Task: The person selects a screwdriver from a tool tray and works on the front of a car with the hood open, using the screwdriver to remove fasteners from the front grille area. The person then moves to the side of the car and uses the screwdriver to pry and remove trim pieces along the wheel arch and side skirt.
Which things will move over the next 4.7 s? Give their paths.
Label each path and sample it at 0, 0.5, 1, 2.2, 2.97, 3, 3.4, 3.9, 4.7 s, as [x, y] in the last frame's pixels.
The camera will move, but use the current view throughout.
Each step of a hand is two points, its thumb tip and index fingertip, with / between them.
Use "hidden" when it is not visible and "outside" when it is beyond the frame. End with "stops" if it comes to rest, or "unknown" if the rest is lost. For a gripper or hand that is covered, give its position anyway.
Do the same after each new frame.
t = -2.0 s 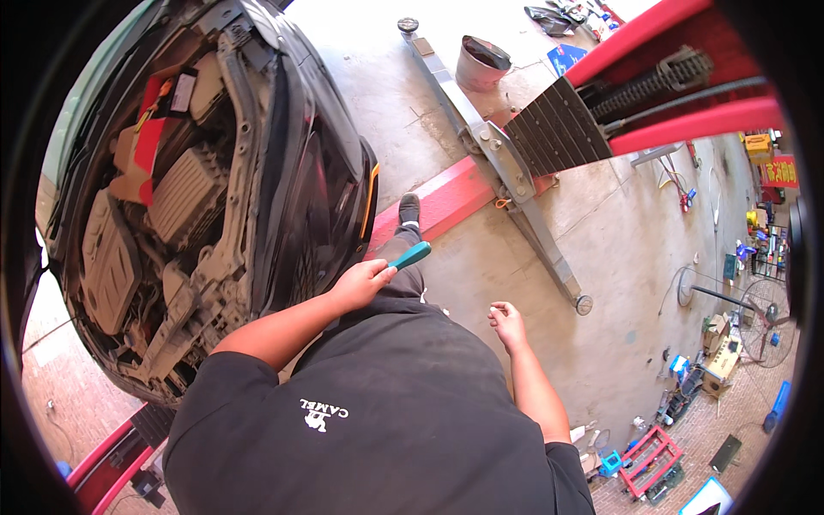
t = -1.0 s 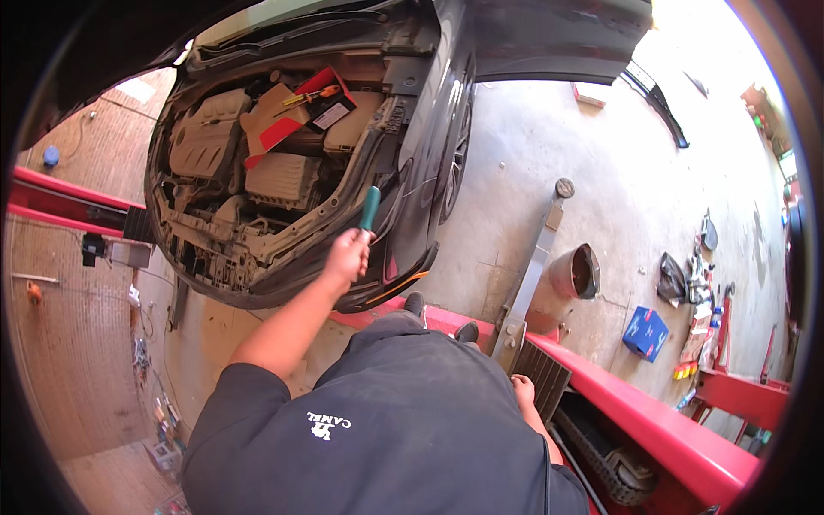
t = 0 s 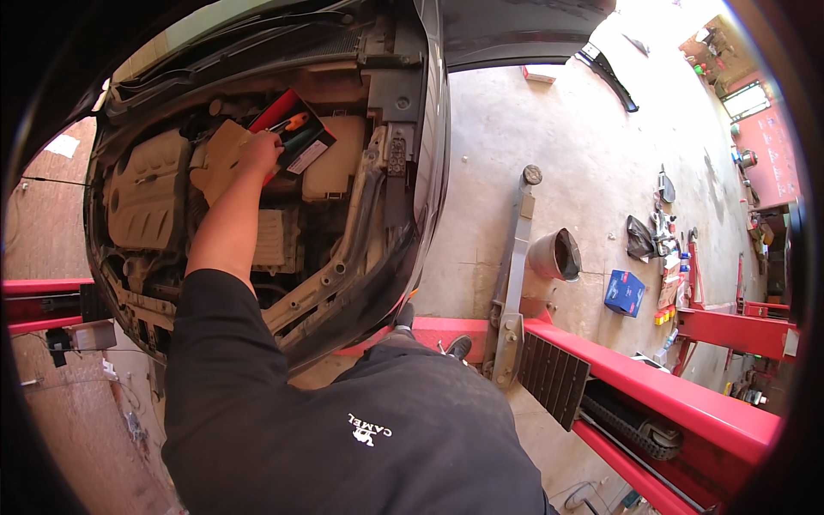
yellow-handled screwdriver: [263, 131] [257, 132] [234, 136] [375, 461] [240, 442] [230, 439] [169, 432] [137, 399] [102, 315]
left hand: [278, 144]/[276, 141] [252, 128]/[239, 134] [225, 148]/[223, 131] [385, 472]/[377, 459] outside outside outside [110, 492]/[106, 492] [46, 365]/[40, 364]
right hand: [493, 424]/[495, 422] [498, 417]/[498, 415] [508, 395]/[507, 393] [443, 395]/[434, 389] [237, 445]/[248, 444] [230, 443]/[241, 442] [169, 435]/[178, 435] [136, 400]/[144, 404] [100, 316]/[104, 322]

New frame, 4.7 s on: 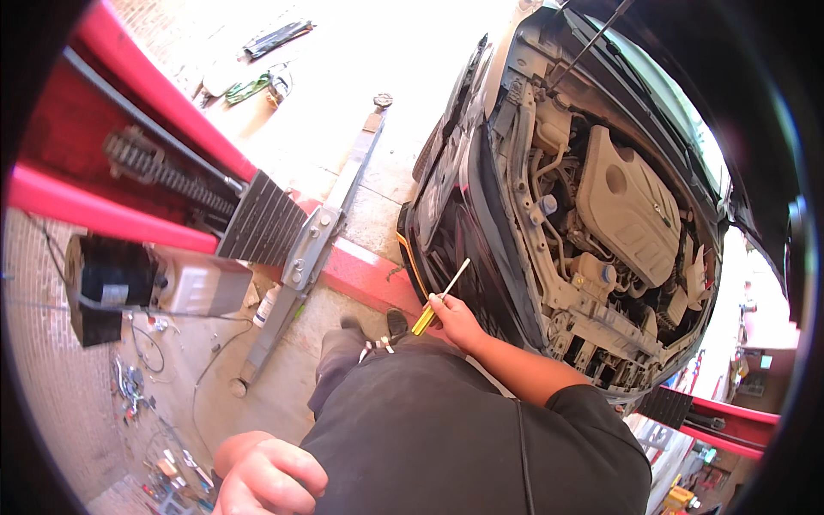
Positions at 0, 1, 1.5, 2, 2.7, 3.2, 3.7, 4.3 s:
yellow-handled screwdriver: [440, 299] [460, 187] [448, 234] [433, 221] [432, 211] [445, 184] stops
black wheel arch trim: [449, 111] [449, 111] [448, 112] [446, 111] [411, 102] [433, 97] [427, 88] [439, 98]
left hand: outside [403, 121]/[413, 119] [441, 152]/[436, 150] [430, 152]/[434, 150] [365, 116]/[368, 114] [365, 119]/[372, 119] [357, 110]/[369, 112] [385, 133]/[389, 129]
right hand: [430, 298]/[424, 310] [441, 187]/[447, 197] [433, 224]/[431, 236] [421, 211]/[419, 223] [417, 205]/[415, 214] [429, 182]/[427, 189] stops

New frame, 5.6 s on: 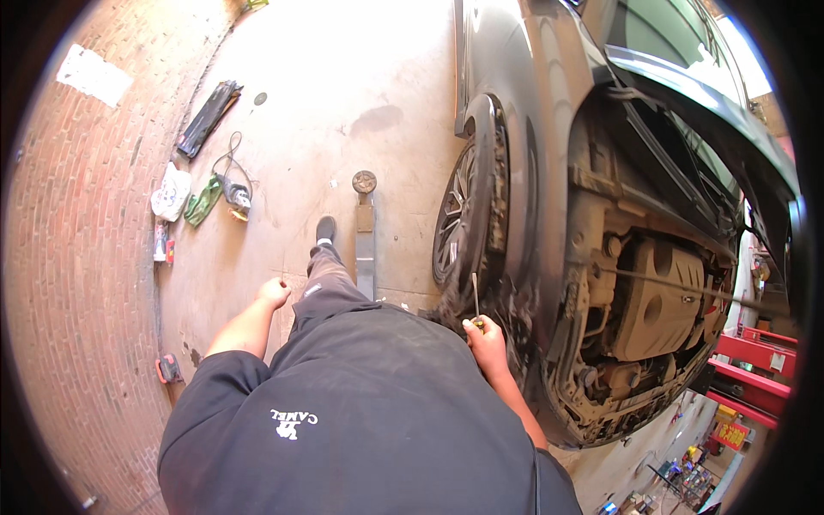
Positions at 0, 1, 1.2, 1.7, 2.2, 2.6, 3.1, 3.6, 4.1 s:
yellow-handled screwdriver: [478, 312] [418, 129] [421, 107] [415, 86] [381, 86] [434, 113] [445, 126] stops
left hand: [289, 290]/[285, 288] [278, 138]/[278, 142] [285, 108]/[284, 112] [377, 36]/[377, 41] [405, 63]/[405, 68] [423, 96]/[425, 101] [431, 108]/[434, 111] stops
right hand: [465, 323]/[467, 332] [406, 132]/[409, 140] [414, 109]/[413, 117] [404, 82]/[402, 86] [378, 82]/[370, 81] [431, 109]/[427, 110] [441, 123]/[438, 126] stops

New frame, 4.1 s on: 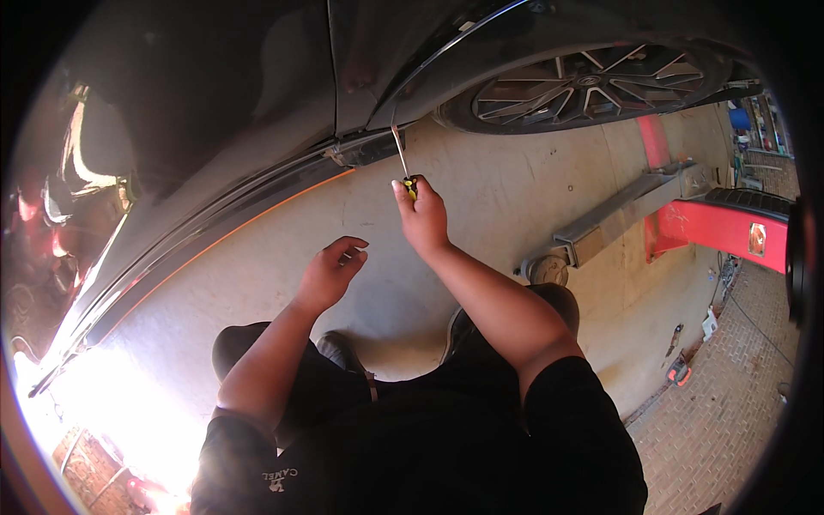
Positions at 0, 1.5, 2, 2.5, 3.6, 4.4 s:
yellow-handled screwdriver: [407, 176] [393, 191] [384, 198] [356, 191] [328, 174] [318, 168]
left hand: [363, 258]/[363, 246] [358, 185]/[344, 144] [354, 173]/[338, 141] [343, 167]/[345, 139] [331, 164]/[348, 140] [305, 207]/[307, 162]
right hand: [394, 184]/[404, 194] [383, 203]/[388, 205] [372, 206]/[362, 215] [349, 190]/[339, 203] [325, 150]/[312, 168] [310, 161]/[303, 168]

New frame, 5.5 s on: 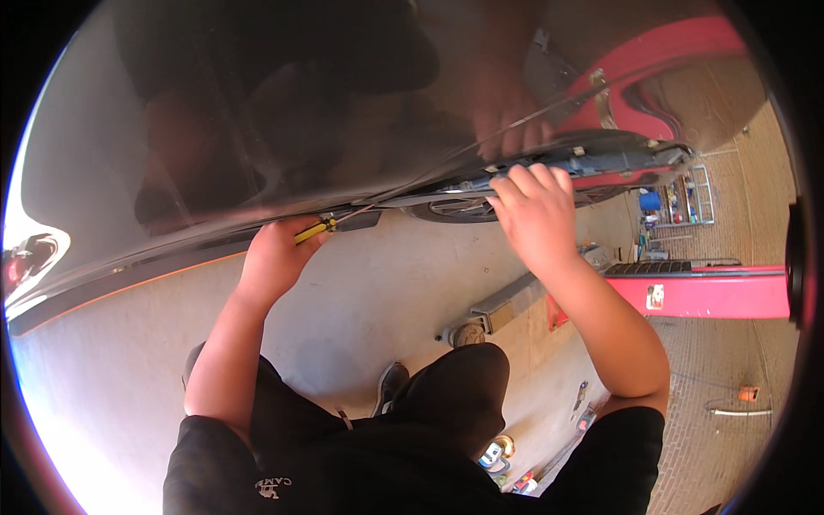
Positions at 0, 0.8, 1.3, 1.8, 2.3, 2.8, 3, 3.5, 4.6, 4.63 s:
yellow-handled screwdriver: [335, 221] [344, 223] [357, 211] [366, 218] [362, 211] [362, 211] [360, 211] [357, 208] [326, 254] [323, 258]
left hand: [324, 237]/[314, 222] [337, 239]/[326, 222] [354, 223]/[343, 219] [364, 232]/[350, 219] [363, 225]/[352, 218] [364, 224]/[349, 222] [360, 222]/[340, 221] [359, 223]/[337, 220] [332, 261]/[310, 262] [328, 267]/[308, 267]
right hand: [500, 198]/[502, 192] [487, 202]/[503, 196] [488, 209]/[501, 208] [489, 208]/[502, 206] [490, 201]/[500, 195] [489, 202]/[500, 196] [488, 200]/[500, 195] [485, 197]/[497, 194] [501, 189]/[503, 186] [501, 190]/[504, 187]

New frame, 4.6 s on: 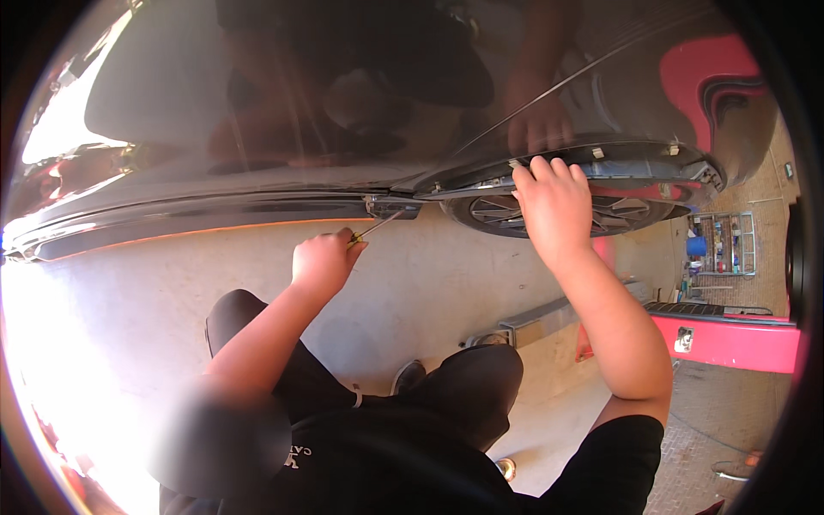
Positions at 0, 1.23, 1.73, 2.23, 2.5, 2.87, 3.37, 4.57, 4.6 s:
yellow-handled screwdriver: [360, 236] [400, 286] [466, 283] [434, 265] [444, 239] [434, 236] [423, 254] [468, 296] [468, 296]
black wheel arch trim: [554, 185] [583, 186] stops
left hand: [364, 244]/[346, 242] [404, 297]/[405, 298] [409, 177]/[386, 161] [505, 64]/[488, 20] [502, 59]/[491, 18] [473, 7]/outside [496, 22]/[488, 2] [520, 98]/[482, 73] [519, 104]/[481, 79]
right hand: [525, 187]/[527, 183] [453, 309]/[453, 277] [487, 273]/[470, 294] [448, 278]/[442, 265] [458, 253]/[455, 239] [446, 246]/[443, 239] [434, 258]/[434, 257] [429, 335]/[431, 329] [425, 338]/[428, 334]

